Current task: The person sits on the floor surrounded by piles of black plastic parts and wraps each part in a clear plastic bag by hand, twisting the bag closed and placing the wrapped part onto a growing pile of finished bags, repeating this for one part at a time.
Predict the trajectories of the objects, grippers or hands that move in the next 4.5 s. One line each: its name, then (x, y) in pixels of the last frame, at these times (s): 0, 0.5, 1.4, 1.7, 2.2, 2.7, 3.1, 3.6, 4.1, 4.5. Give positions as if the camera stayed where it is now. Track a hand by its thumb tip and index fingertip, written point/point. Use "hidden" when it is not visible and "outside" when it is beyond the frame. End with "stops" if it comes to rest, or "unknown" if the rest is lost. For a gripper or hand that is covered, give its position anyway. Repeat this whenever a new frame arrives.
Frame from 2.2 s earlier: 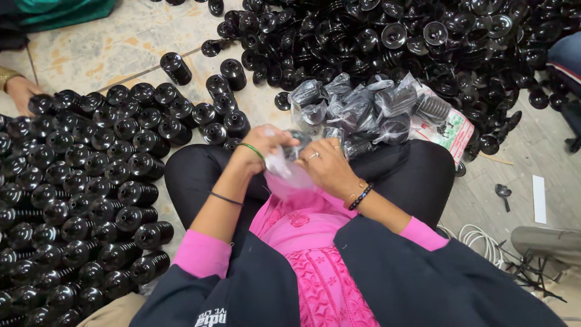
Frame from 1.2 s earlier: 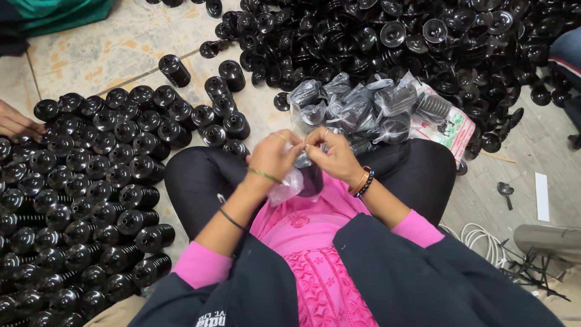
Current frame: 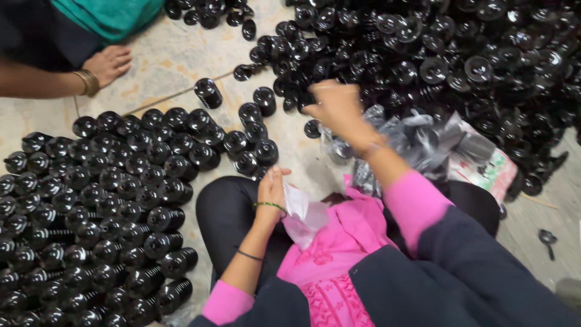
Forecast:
stack of black plastic parts: (264, 101) (297, 145) (310, 157) (315, 162) (315, 162) (322, 165) (335, 163) (341, 194) (328, 190) (331, 194)
bunch of clear plastic bags: (302, 213) (300, 215) (316, 185) (313, 216) (294, 204) (310, 189) (278, 199) (310, 209) (313, 196) (311, 203)
left hand: (278, 168)/(291, 172) (291, 186)/(292, 185) (312, 159)/(311, 159) (298, 183)/(304, 195) (306, 154)/(306, 156) (311, 139)/(313, 139) (299, 169)/(297, 167) (328, 166)/(326, 168) (326, 170)/(315, 172) (321, 175)/(310, 174)
right hand: (304, 110)/(312, 90) (292, 154)/(288, 126) (331, 154)/(330, 162) (340, 161)/(341, 177) (329, 155)/(333, 160) (321, 160)/(321, 147) (353, 149)/(352, 150) (337, 162)/(336, 157) (327, 176)/(330, 172) (330, 177)/(332, 177)

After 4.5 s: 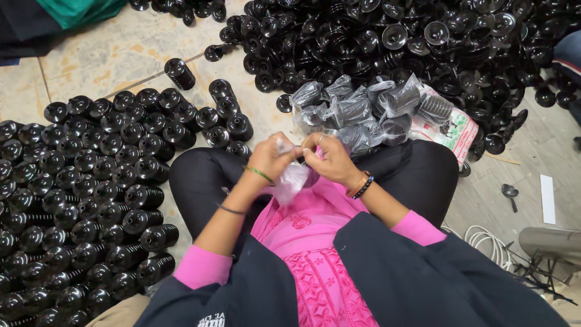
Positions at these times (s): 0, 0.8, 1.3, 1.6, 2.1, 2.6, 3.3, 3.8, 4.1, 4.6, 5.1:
stack of black plastic parts: (307, 169) (296, 144) (308, 165) (307, 164) (309, 166) (305, 154) (355, 83) (316, 73) stops
stack of black plastic parts: (239, 126) (239, 126) (239, 126) (239, 126) (239, 126) (239, 126) (239, 126) (282, 141) (285, 144) (290, 148) (295, 152)
bunch of clear plastic bags: (290, 180) (285, 174) (293, 183) (293, 176) (288, 175) (296, 180) (276, 195) (267, 185) (283, 163) (290, 181) (276, 220)
left hand: (298, 152)/(287, 152) (282, 142)/(273, 144) (306, 153)/(296, 151) (302, 151)/(298, 149) (294, 157)/(300, 149) (295, 143)/(289, 145) (253, 164)/(267, 172) (257, 162)/(257, 164) (279, 136)/(268, 149) (280, 135)/(281, 149) (273, 195)/(270, 211)
right hand: (304, 152)/(307, 152) (313, 137)/(317, 139) (311, 145)/(307, 144) (307, 151)/(309, 149) (308, 155)/(310, 154) (306, 151)/(306, 145) (344, 82)/(350, 71) (282, 150)/(273, 140) (295, 148)/(294, 128) (302, 135)/(298, 146) (324, 194)/(319, 197)

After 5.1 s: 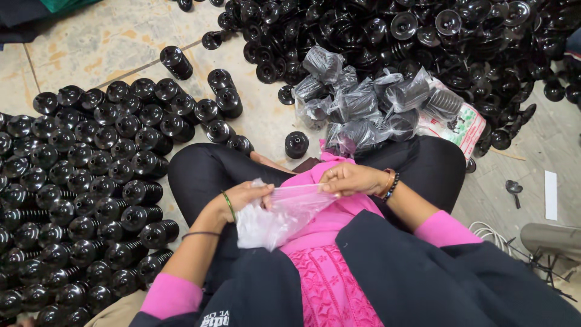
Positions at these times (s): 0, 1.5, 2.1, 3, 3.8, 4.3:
stack of black plastic parts: (296, 144) (300, 135) (298, 131) (311, 170) (307, 159) (309, 146)
bunch of clear plastic bags: (277, 213) (288, 161) (283, 167) (294, 175) (290, 179) (301, 178)
left hand: (273, 188)/(270, 204) (287, 118)/(287, 123) (272, 124)/(283, 132) (301, 144)/(294, 144) stops
right hand: (325, 188)/(321, 190) (312, 135)/(316, 126) (316, 132)/(315, 126) (304, 147)/(305, 145) (309, 148)/(308, 143) (309, 145)/(312, 141)

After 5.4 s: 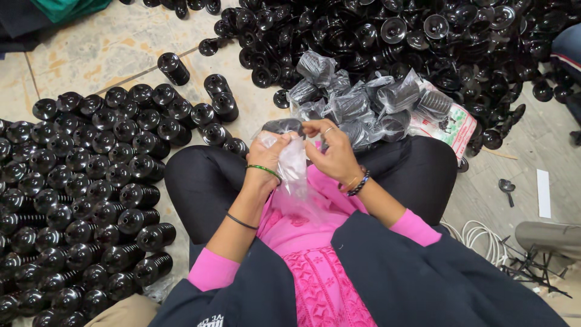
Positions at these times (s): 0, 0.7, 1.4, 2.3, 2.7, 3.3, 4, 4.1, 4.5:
stack of black plastic parts: (285, 130) (292, 133) (300, 137) (299, 135) (298, 135) (358, 77) stops
bunch of clear plastic bags: (293, 173) (279, 181) (292, 172) (295, 167) (294, 167) (275, 168) (284, 153) (287, 156) (291, 177)
left hand: (287, 138)/(285, 138) (290, 136)/(289, 137) (297, 145)/(291, 145) (294, 140)/(290, 140) (292, 138)/(286, 141) (257, 164)/(262, 161) (275, 132)/(270, 145) (281, 132)/(273, 146) (278, 133)/(278, 136)
right hand: (306, 143)/(303, 129) (306, 153)/(307, 149) (305, 149)/(308, 145) (303, 152)/(305, 143) (313, 138)/(319, 137) (243, 114)/(235, 89) (307, 124)/(298, 118) (298, 136)/(295, 125) (298, 132)/(299, 135)

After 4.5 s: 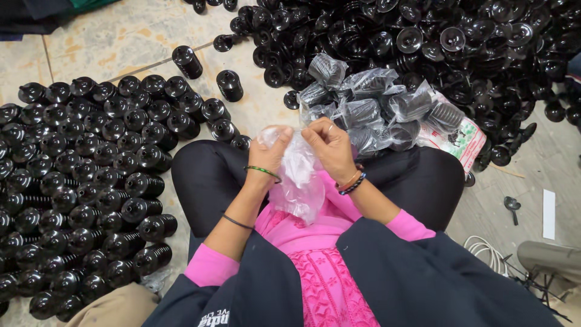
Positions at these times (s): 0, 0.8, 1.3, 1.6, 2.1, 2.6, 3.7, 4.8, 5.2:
stack of black plastic parts: (237, 103) (237, 103) (300, 145) (298, 124) (302, 118) (318, 164) (314, 156) (318, 169) (314, 161)
bunch of clear plastic bags: (297, 177) (270, 211) (294, 172) (286, 159) (260, 170) (287, 183) (301, 173) (293, 181) (301, 162)
left hand: (287, 132)/(287, 135) (273, 183)/(274, 184) (291, 142)/(284, 146) (280, 116)/(290, 116) (282, 128)/(277, 135) (308, 145)/(302, 144) (304, 147)/(299, 144) (311, 150)/(304, 147) (308, 142)/(301, 143)
right hand: (307, 132)/(307, 136) (327, 182)/(325, 182) (302, 135)/(309, 133) (308, 126)/(305, 124) (336, 133)/(336, 130) (315, 134)/(312, 128) (314, 148)/(318, 144) (316, 142)/(316, 139) (314, 145)/(314, 141)

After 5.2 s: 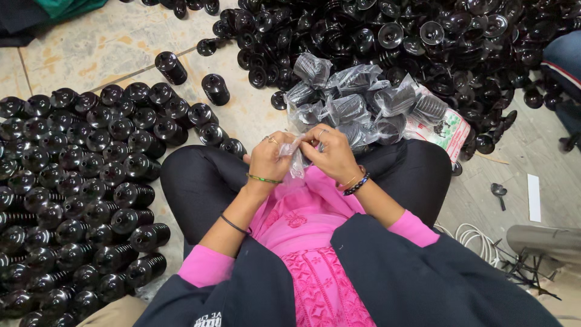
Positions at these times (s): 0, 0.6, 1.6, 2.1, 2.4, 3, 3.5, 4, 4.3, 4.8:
stack of black plastic parts: (302, 161) (303, 163) (358, 104) (316, 97) stops
stack of black plastic parts: (215, 89) (215, 89) (215, 89) (217, 95) (281, 141) hidden hidden (290, 145) stops
bunch of clear plastic bags: (290, 163) (284, 170) (277, 183) (269, 212) (269, 181) (276, 166) (279, 182) (284, 172) (284, 208) (287, 184)
left hand: (297, 143)/(290, 144) (297, 155)/(297, 149) (259, 138)/(264, 140) (259, 177)/(261, 175) (258, 148)/(261, 149) (278, 122)/(268, 127) (271, 133)/(275, 150) (280, 140)/(274, 157) (274, 171)/(276, 184) (286, 147)/(289, 151)
right hand: (303, 145)/(302, 141) (306, 149)/(307, 146) (389, 71)/(394, 76) (216, 108)/(199, 87) (284, 147)/(270, 138) (293, 130)/(290, 130) (304, 125)/(301, 135) (297, 142)/(296, 150) (311, 161)/(309, 169) (305, 145)/(309, 148)

